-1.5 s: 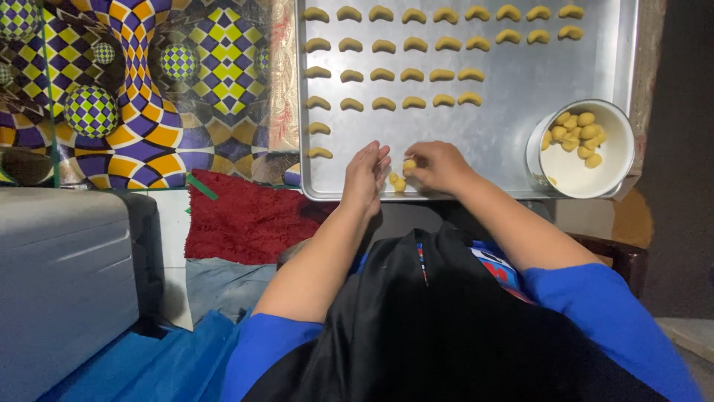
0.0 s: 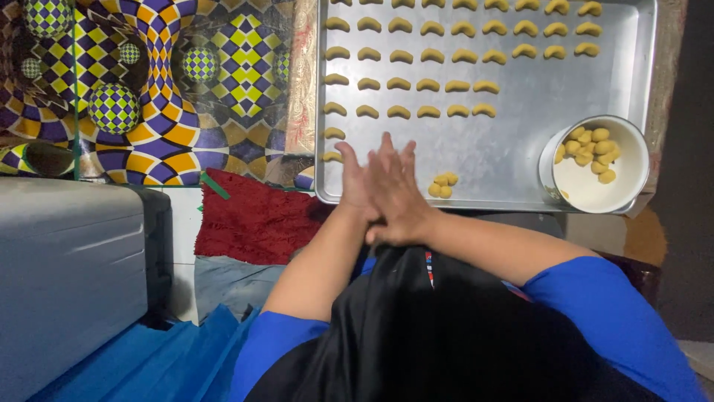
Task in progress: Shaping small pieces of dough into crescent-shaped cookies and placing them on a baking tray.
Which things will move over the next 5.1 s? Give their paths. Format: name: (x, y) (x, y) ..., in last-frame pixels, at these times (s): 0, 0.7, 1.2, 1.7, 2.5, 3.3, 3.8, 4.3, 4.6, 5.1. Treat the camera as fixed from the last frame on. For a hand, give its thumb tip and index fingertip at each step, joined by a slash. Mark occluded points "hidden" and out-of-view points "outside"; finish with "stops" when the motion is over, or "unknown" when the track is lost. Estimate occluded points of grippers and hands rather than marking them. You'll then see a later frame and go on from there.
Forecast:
left hand: (333, 145)/(395, 132) (360, 140)/(406, 137) (344, 147)/(392, 128) (347, 148)/(400, 138) (351, 146)/(405, 139) (338, 149)/(402, 139) (355, 155)/(398, 140) (336, 145)/(394, 128) (362, 185)/(378, 143) (339, 153)/(388, 129)
right hand: (362, 244)/(366, 157) (359, 215)/(379, 142) (359, 239)/(360, 167) (365, 227)/(366, 160) (366, 209)/(361, 155) (362, 221)/(361, 152) (358, 234)/(362, 163) (368, 204)/(385, 138) (368, 204)/(379, 141) (387, 169)/(409, 103)

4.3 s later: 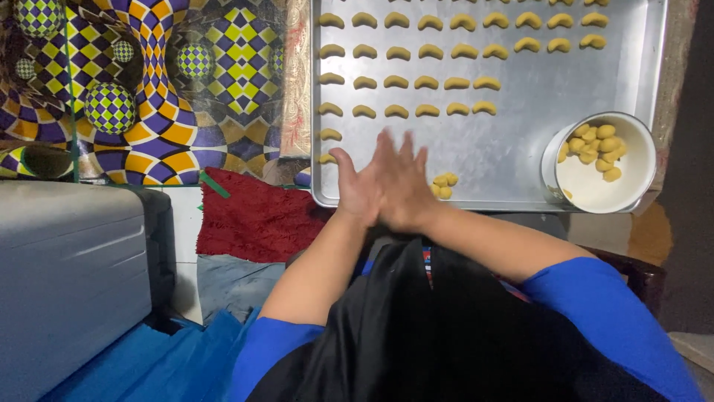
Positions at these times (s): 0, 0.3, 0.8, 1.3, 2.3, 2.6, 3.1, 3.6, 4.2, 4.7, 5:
yellow dough piece: hidden hidden hidden (389, 187) hidden hidden (390, 179) (398, 178) (358, 178) (329, 187) (328, 187)
left hand: (331, 150)/(390, 130) (358, 191)/(374, 145) (334, 159)/(385, 131) (335, 161)/(389, 125) (337, 161)/(386, 131) (333, 152)/(403, 133) (331, 156)/(391, 140) (386, 148)/(386, 135) (326, 143)/(321, 138) (316, 167)/(321, 162) (316, 168)/(319, 162)
right hand: (366, 208)/(382, 141) (366, 209)/(375, 145) (383, 174)/(405, 105) (388, 173)/(408, 102) (390, 167)/(407, 112) (370, 178)/(397, 116) (383, 191)/(388, 169) (394, 180)/(394, 173) (362, 180)/(363, 170) (331, 192)/(333, 184) (338, 192)/(338, 184)

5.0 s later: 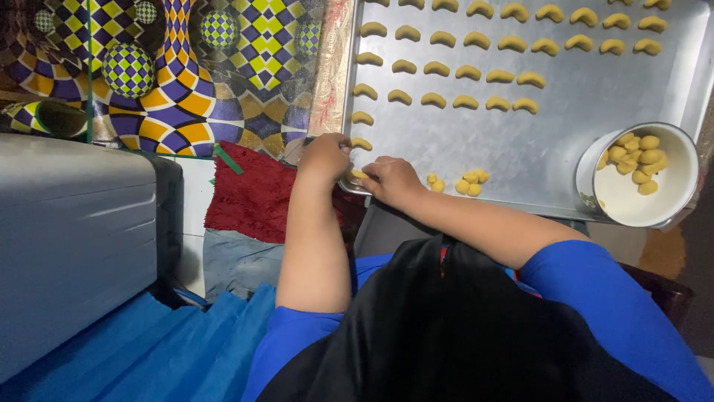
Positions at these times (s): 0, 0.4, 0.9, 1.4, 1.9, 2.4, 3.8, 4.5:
left hand: (346, 153)/(349, 147) (344, 152)/(348, 146) (347, 154)/(348, 147) (348, 154)/(350, 147) (350, 164)/(351, 156) (350, 167)/(351, 157) (356, 169)/(355, 146) (355, 116)/(357, 94)
right hand: (363, 179)/(364, 171) (364, 164)/(369, 153) (355, 155)/(356, 144) (355, 155)/(356, 148) (366, 159)/(366, 148) (369, 129)/(371, 120) (372, 103)/(371, 92) (442, 194)/(448, 178)

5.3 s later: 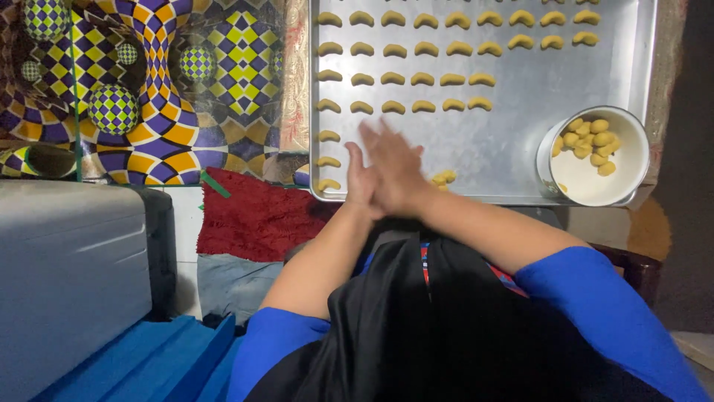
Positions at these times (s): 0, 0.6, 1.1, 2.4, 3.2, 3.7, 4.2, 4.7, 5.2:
yellow dough piece: (401, 180) (387, 179) hidden hidden hidden hidden (378, 181) (381, 177) (385, 173)
left hand: (346, 138)/(404, 137) (329, 136)/(398, 123) (348, 141)/(400, 128) (354, 202)/(370, 141) (351, 150)/(402, 135) (331, 141)/(382, 116) (330, 147)/(383, 119) (331, 143)/(388, 118) (330, 143)/(395, 126)
right hand: (361, 189)/(364, 135) (368, 182)/(383, 127) (368, 176)/(392, 112) (361, 182)/(382, 122) (377, 143)/(401, 95) (363, 237)/(374, 141) (367, 210)/(381, 130) (370, 171)/(395, 109) (379, 168)/(401, 100)

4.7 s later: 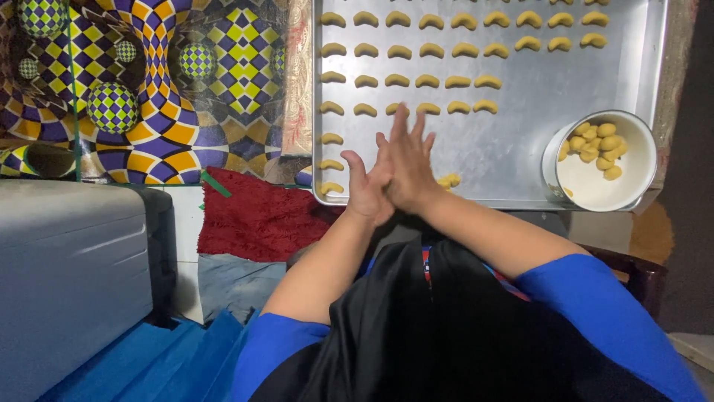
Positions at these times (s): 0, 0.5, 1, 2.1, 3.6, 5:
yellow dough piece: (386, 182) (389, 179) (388, 171) (366, 142) (360, 139) (360, 139)
left hand: (334, 149)/(392, 122) (333, 148)/(398, 130) (342, 143)/(372, 127) (299, 117)/(300, 113) (308, 119)/(310, 113) (351, 137)/(400, 138)
right hand: (374, 177)/(400, 113) (383, 172)/(405, 103) (385, 180)/(384, 165) (368, 143)/(374, 136) (427, 192)/(428, 178) (368, 169)/(361, 131)

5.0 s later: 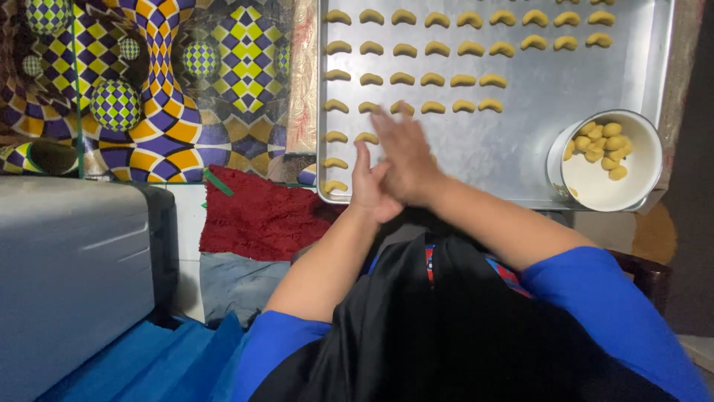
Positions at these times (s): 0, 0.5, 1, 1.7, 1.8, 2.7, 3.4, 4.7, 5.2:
left hand: (358, 133)/(407, 135) (353, 139)/(407, 128) (339, 141)/(404, 126) (355, 132)/(398, 109) (345, 141)/(396, 123) (345, 140)/(399, 126) (346, 138)/(407, 128) (343, 154)/(387, 118) (342, 144)/(397, 111)
right hand: (375, 166)/(368, 128) (355, 223)/(359, 151) (366, 224)/(371, 150) (371, 193)/(380, 131) (364, 221)/(372, 148) (367, 216)/(372, 147) (379, 179)/(386, 117) (380, 156)/(410, 99) (374, 193)/(395, 124)

